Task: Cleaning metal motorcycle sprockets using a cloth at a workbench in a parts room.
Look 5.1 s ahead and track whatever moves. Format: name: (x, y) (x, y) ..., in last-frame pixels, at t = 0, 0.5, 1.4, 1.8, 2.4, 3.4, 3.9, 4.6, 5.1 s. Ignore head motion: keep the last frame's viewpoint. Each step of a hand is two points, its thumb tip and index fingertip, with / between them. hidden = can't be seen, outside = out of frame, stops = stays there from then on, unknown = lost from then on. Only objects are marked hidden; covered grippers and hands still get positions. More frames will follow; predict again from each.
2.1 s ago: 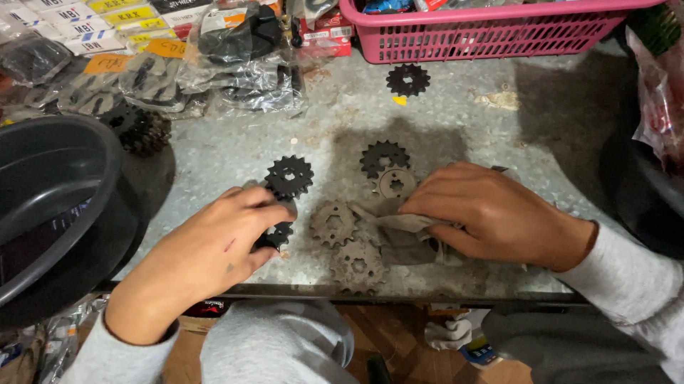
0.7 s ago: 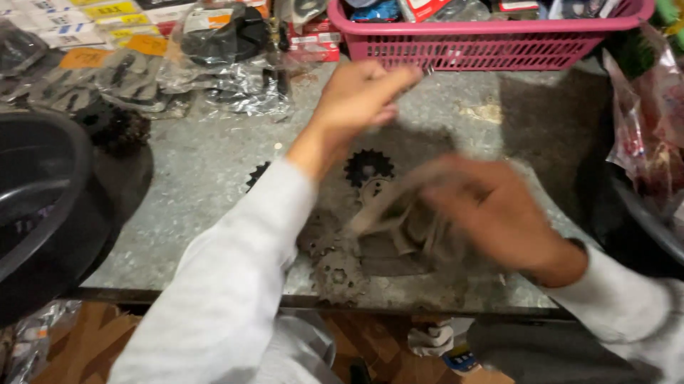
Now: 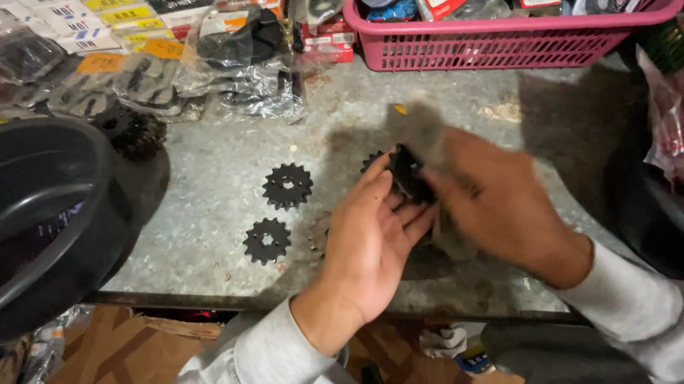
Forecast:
grey-brown cloth rag: (440, 181) (416, 152) (382, 175) (387, 176) (446, 219) (375, 153) (374, 155) (386, 171) (400, 194)
black metal sprocket: (409, 175) (397, 178) hidden hidden (402, 174) (378, 193) hidden hidden hidden
left hand: (387, 177)/(408, 146) (344, 155)/(407, 141) (344, 160)/(407, 157) (330, 154)/(409, 164) (386, 187)/(398, 144) (365, 174)/(386, 164) (367, 173)/(394, 168) (376, 183)/(402, 182) (372, 168)/(414, 178)
right hand: (440, 182)/(425, 135) (427, 203)/(427, 177) (421, 232)/(389, 189) (414, 232)/(389, 179) (438, 188)/(424, 164) (391, 224)/(387, 145) (413, 226)/(376, 184) (418, 229)/(388, 210) (417, 234)/(395, 174)

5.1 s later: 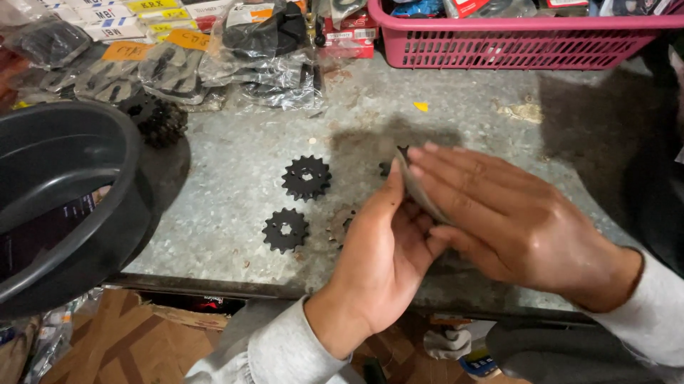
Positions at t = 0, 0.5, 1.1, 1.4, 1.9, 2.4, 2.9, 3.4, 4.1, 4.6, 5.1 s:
grey-brown cloth rag: (419, 192) (433, 178) (434, 182) (451, 214) stops
black metal sprocket: hidden (422, 194) (426, 193) (318, 143) (305, 172) stops
left hand: (390, 166)/(432, 176) (384, 166)/(422, 169) (389, 160)/(419, 163) (348, 172)/(344, 131) (308, 198)/(314, 154) (297, 202)/(319, 165) stops
right hand: (434, 233)/(415, 172) (433, 226)/(431, 143) (455, 205)/(450, 185) (474, 152)/(481, 139) (460, 161)/(461, 155) (458, 164)/(458, 157) stops

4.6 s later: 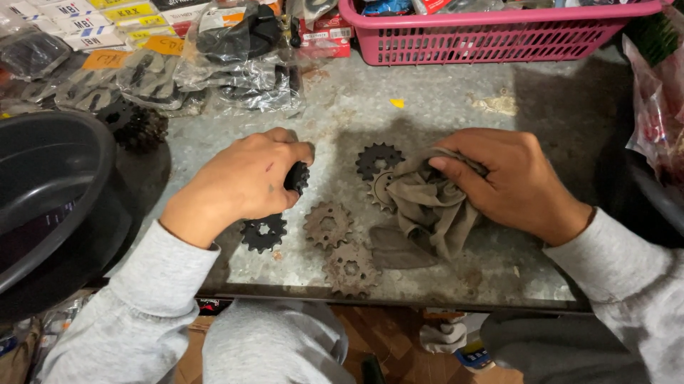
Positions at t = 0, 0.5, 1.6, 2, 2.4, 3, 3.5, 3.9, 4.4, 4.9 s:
grey-brown cloth rag: (430, 210) (429, 210) (428, 210) (428, 211) (428, 211) (429, 209) (456, 178) (457, 175) (462, 174) (483, 165)
black metal sprocket: (295, 176) (296, 176) (299, 177) (299, 178) (301, 179) (281, 164) stops
black metal sprocket: (379, 162) (379, 162) (379, 162) (379, 162) (379, 162) (379, 162) (396, 160) (397, 161) (414, 120) (419, 135)
left hand: (285, 198)/(304, 161) (285, 200)/(302, 165) (286, 200)/(306, 167) (289, 201)/(304, 169) (290, 203)/(303, 169) (292, 207)/(309, 158) (363, 174)/(394, 150) (374, 186)/(393, 152) (397, 152)/(408, 95) (385, 142)/(423, 135)
right hand: (435, 163)/(433, 154) (435, 164)/(434, 155) (434, 165)/(432, 158) (433, 166)/(433, 156) (433, 166)/(432, 160) (441, 161)/(438, 154) (516, 91)/(503, 111) (506, 95)/(494, 114) (517, 90)/(502, 109) (523, 78)/(496, 85)

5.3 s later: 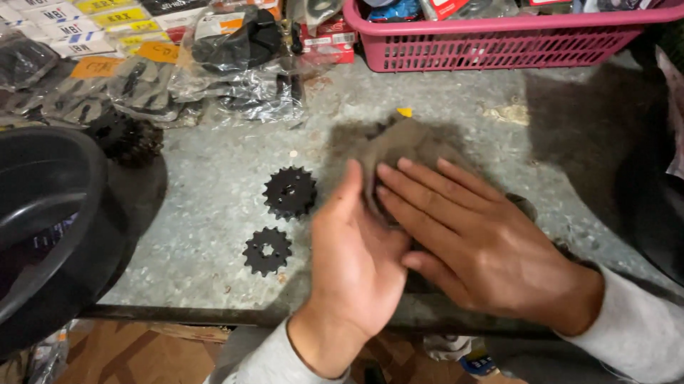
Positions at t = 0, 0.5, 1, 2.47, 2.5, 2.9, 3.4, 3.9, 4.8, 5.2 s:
grey-brown cloth rag: (404, 151) (399, 178) (417, 150) (454, 245) (458, 241) (468, 220) (457, 214) (470, 213) (471, 214) (475, 204)
black metal sprocket: hidden hidden hidden (432, 213) (433, 209) (447, 180) (438, 180) (455, 178) (446, 171) (451, 167)
left hand: (350, 164)/(406, 146) (371, 175)/(439, 176) (363, 176)/(436, 160) (378, 176)/(462, 182) (379, 176)/(464, 179) (362, 182)/(410, 174) (368, 187)/(430, 162) (405, 204)/(433, 182) (388, 210)/(425, 159) (400, 223)/(432, 153)
right hand: (407, 261)/(385, 190) (411, 273)/(397, 171) (422, 286)/(394, 182) (447, 203)/(424, 145) (450, 200)/(427, 147) (472, 171)/(462, 153) (471, 205)/(458, 160) (473, 183)/(488, 165) (460, 197)/(474, 169) (455, 194)/(476, 158)

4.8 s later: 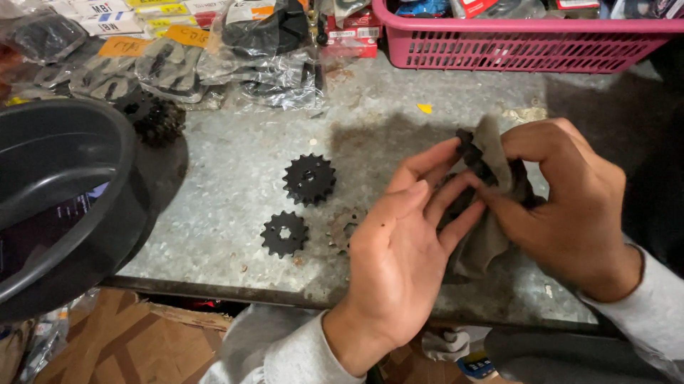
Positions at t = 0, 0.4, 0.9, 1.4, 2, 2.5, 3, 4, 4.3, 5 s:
grey-brown cloth rag: (494, 203) (500, 192) (488, 197) (484, 212) (494, 207) (483, 203) (521, 157) (419, 139) (477, 204) (460, 216)
black metal sprocket: (474, 157) (481, 153) (460, 156) (445, 166) (450, 158) (440, 153) (439, 159) (429, 153) (426, 152) (283, 71)
left hand: (418, 190)/(455, 143) (431, 202)/(463, 137) (464, 194)/(452, 131) (432, 170)/(458, 161) (451, 186)/(470, 156) (436, 165)/(459, 172) (406, 163)/(439, 150) (412, 165)/(461, 163) (387, 153)/(418, 149) (228, 88)/(256, 20)
right hand: (483, 186)/(501, 157) (479, 183)/(505, 146) (471, 215)/(485, 155) (460, 244)/(472, 171) (466, 239)/(478, 164) (472, 231)/(477, 176) (555, 131)/(562, 108) (444, 242)/(424, 161) (515, 172)/(482, 158) (493, 185)/(473, 174)

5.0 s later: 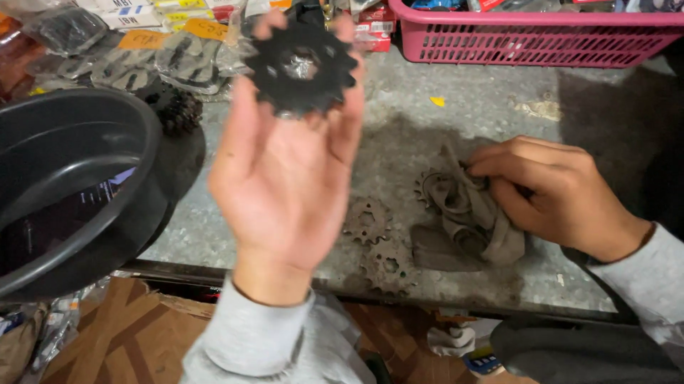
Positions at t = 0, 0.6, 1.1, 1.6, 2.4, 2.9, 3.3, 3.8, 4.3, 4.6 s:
black metal sprocket: (300, 68) (326, 169) (329, 169) (335, 173) (337, 174) stops
left hand: (249, 84)/(276, 20) (315, 188)/(337, 148) (318, 193)/(338, 158) (320, 194)/(346, 165) (328, 194)/(347, 161) (325, 185)/(343, 161) stops
right hand: (500, 183)/(481, 172) (488, 184)/(469, 176) (486, 186)/(468, 179) stops

